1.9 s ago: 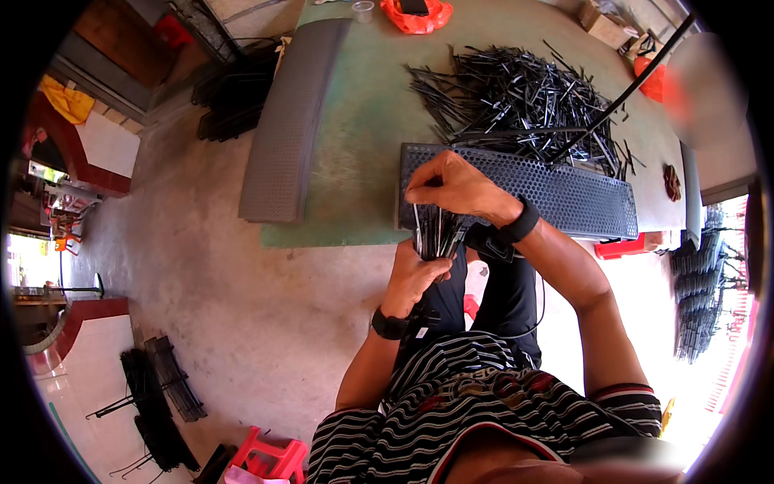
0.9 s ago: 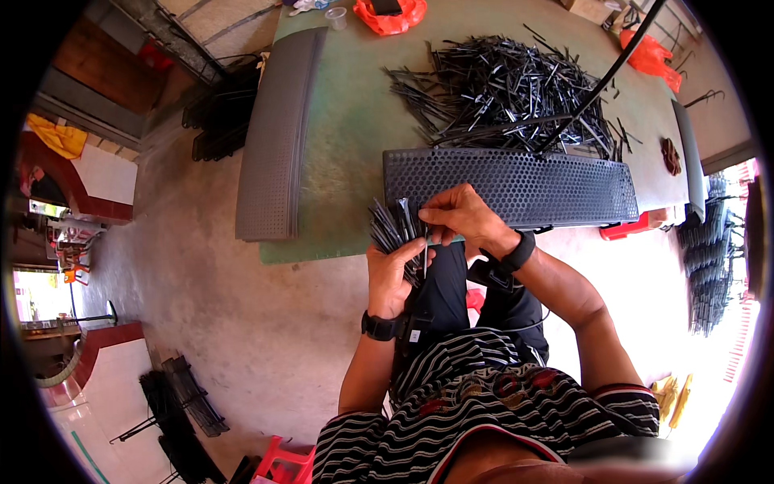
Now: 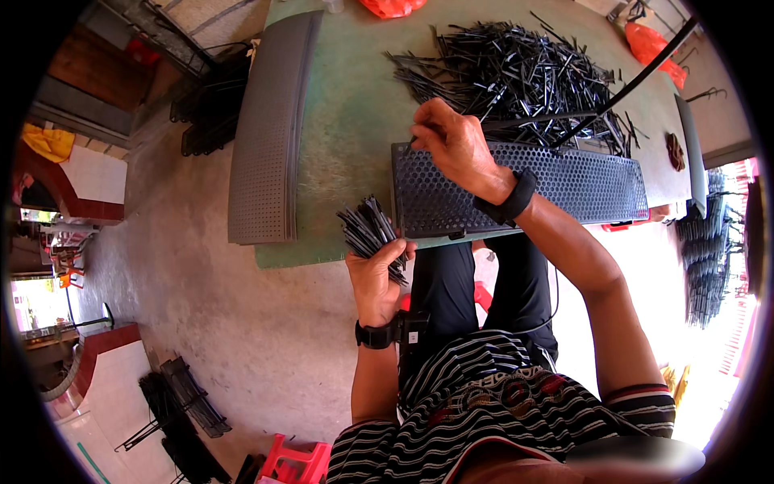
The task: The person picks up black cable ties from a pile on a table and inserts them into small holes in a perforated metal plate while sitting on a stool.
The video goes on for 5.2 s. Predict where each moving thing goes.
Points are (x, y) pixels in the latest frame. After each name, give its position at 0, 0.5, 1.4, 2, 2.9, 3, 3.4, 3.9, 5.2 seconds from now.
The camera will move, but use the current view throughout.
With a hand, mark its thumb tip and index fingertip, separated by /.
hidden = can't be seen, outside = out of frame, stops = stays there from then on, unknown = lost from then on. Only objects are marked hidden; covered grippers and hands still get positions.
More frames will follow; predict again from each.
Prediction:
right hand: (420, 128)/(423, 122) (408, 139)/(409, 133) (427, 124)/(430, 113) (413, 145)/(414, 137) (441, 123)/(443, 107) (436, 124)/(439, 109) (424, 140)/(425, 138) (427, 156)/(424, 152) (430, 148)/(428, 145)

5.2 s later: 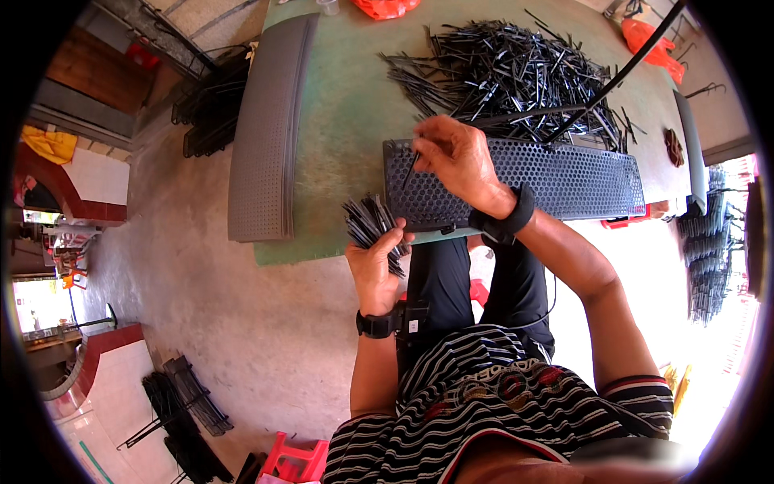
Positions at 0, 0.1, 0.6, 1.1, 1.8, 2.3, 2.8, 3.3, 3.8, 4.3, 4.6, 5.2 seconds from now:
bundle of black cable ties: (374, 229) (372, 228) (370, 229) (375, 229) (380, 228) (379, 226) (389, 229) (384, 226) (376, 231) (377, 227) (377, 230) (389, 230)
black cable tie: (412, 165) (413, 145) hidden hidden hidden hidden hidden hidden hidden hidden hidden hidden
black cable tie: hidden hidden hidden hidden hidden hidden (418, 216) (416, 200) (426, 131) hidden hidden hidden
left hand: (399, 228)/(391, 221) (398, 229)/(391, 223) (398, 231)/(387, 218) (403, 232)/(391, 221) (405, 230)/(395, 216) (402, 231)/(395, 219) (414, 228)/(404, 217) (411, 224)/(399, 214) (400, 228)/(393, 219) (400, 224)/(393, 217) (399, 224)/(393, 216) (407, 223)/(406, 215)
right hand: (418, 145)/(417, 142) (420, 136)/(422, 125) (402, 149)/(401, 141) (399, 167)/(409, 166) (414, 140)/(418, 128) (402, 147)/(407, 142) (416, 190)/(419, 199) (428, 192)/(432, 193) (431, 121)/(431, 105) (422, 135)/(421, 124) (421, 144)/(421, 136) (446, 249)/(433, 239)

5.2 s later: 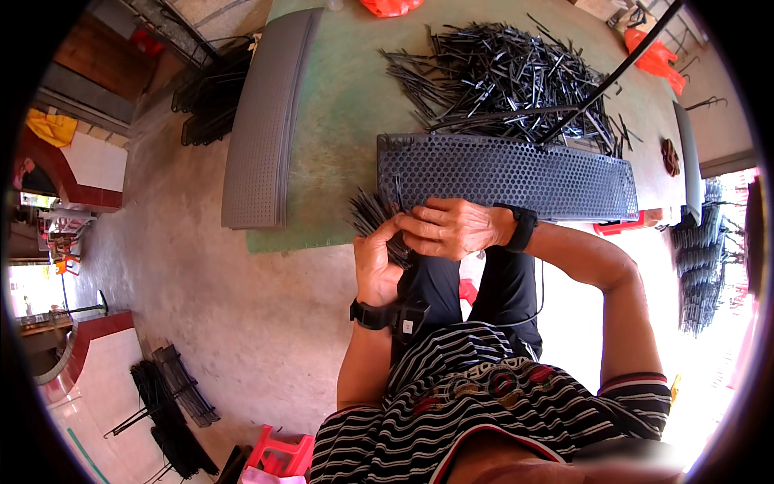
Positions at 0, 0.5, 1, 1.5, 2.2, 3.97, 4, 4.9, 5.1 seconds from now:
black cable tie: hidden hidden (419, 210) (428, 121) hidden hidden hidden hidden hidden
left hand: (398, 215)/(397, 208) (402, 216)/(405, 209) (417, 225)/(413, 213) (403, 227)/(394, 222) (411, 223)/(400, 216) (394, 234)/(385, 225) stops
right hand: (435, 242)/(423, 231) (438, 241)/(427, 231) (433, 206)/(426, 191) (433, 114)/(433, 101) (410, 186)/(414, 190) (398, 126)/(405, 123) (396, 127)/(403, 124) (405, 146)/(405, 137) (400, 139)/(398, 129)

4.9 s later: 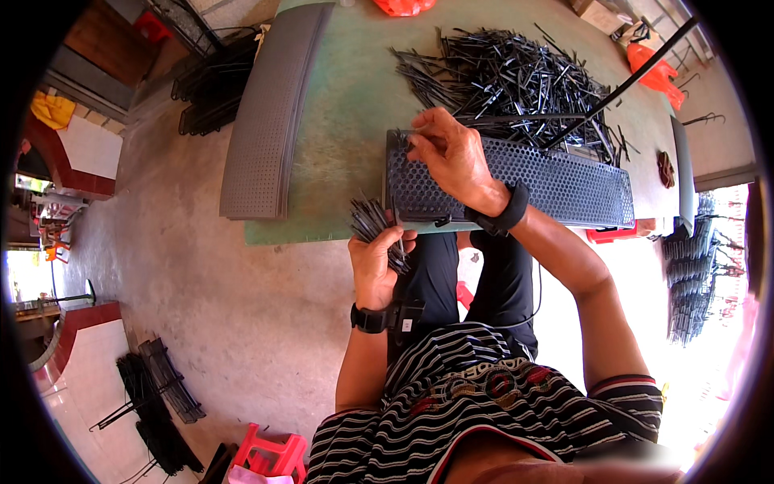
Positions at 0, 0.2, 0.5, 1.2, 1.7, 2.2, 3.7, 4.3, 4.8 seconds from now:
black cable tie: hidden hidden (399, 222) (414, 212) (413, 207) (418, 206) hidden hidden hidden
left hand: (399, 227)/(392, 216) (397, 227)/(390, 217) (395, 227)/(389, 216) (404, 219)/(404, 208) (416, 222)/(410, 210) (416, 221)/(409, 213) (402, 225)/(396, 216) (410, 225)/(403, 214) (416, 226)/(406, 216)
right hand: (417, 142)/(418, 132) (412, 135)/(412, 125) (406, 141)/(403, 133) (411, 183)/(415, 190) (416, 193)/(413, 190) (420, 197)/(415, 186) (410, 145)/(414, 140) (427, 131)/(430, 125) (416, 174)/(420, 176)

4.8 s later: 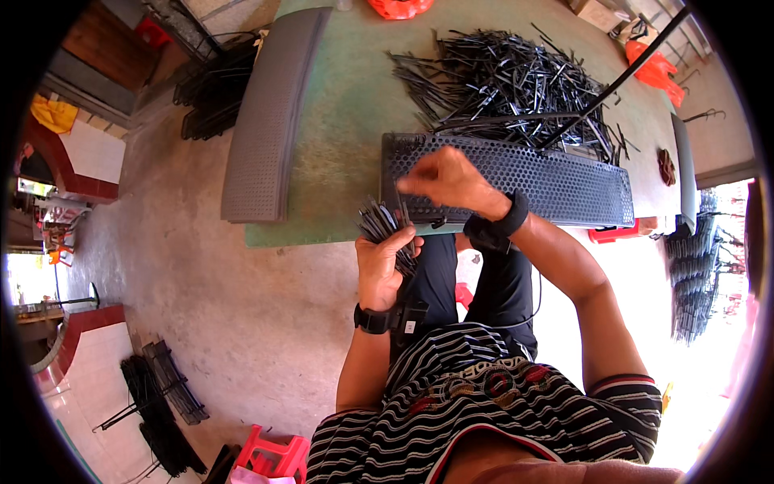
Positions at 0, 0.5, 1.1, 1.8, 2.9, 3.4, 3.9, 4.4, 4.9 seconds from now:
bundle of black cable ties: (386, 227) (390, 230) (382, 229) (392, 226) (402, 222) (388, 224) stops
black cable tie: (403, 206) (433, 134) hidden hidden hidden hidden hidden hidden hidden
black cable tie: hidden hidden (398, 200) (442, 128) hidden hidden hidden hidden hidden
black cable tie: hidden hidden hidden hidden (428, 206) (443, 168) (442, 125) stops
left hand: (411, 228)/(402, 218) (416, 229)/(409, 221) (410, 228)/(401, 219) (409, 228)/(407, 219) (423, 218)/(418, 211) (407, 218)/(402, 214) stops
right hand: (410, 177)/(415, 178) (443, 132)/(444, 117) (429, 175)/(416, 162) (453, 125)/(452, 103) (429, 186)/(428, 190) (455, 152)/(451, 142) (451, 119)/(451, 108) (452, 120)/(455, 109) (447, 128)/(450, 118)

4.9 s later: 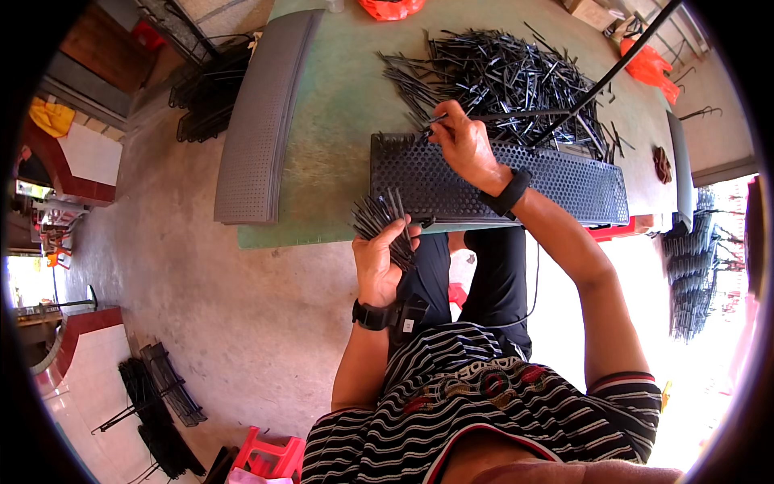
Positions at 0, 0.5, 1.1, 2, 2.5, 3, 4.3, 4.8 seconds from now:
right hand: (436, 127)/(439, 117) (439, 245)/(416, 234) (434, 235)/(419, 221) (420, 132)/(423, 121) (415, 133)/(416, 125) (407, 159)/(413, 154) (429, 152)/(429, 144) (421, 143)/(420, 137)

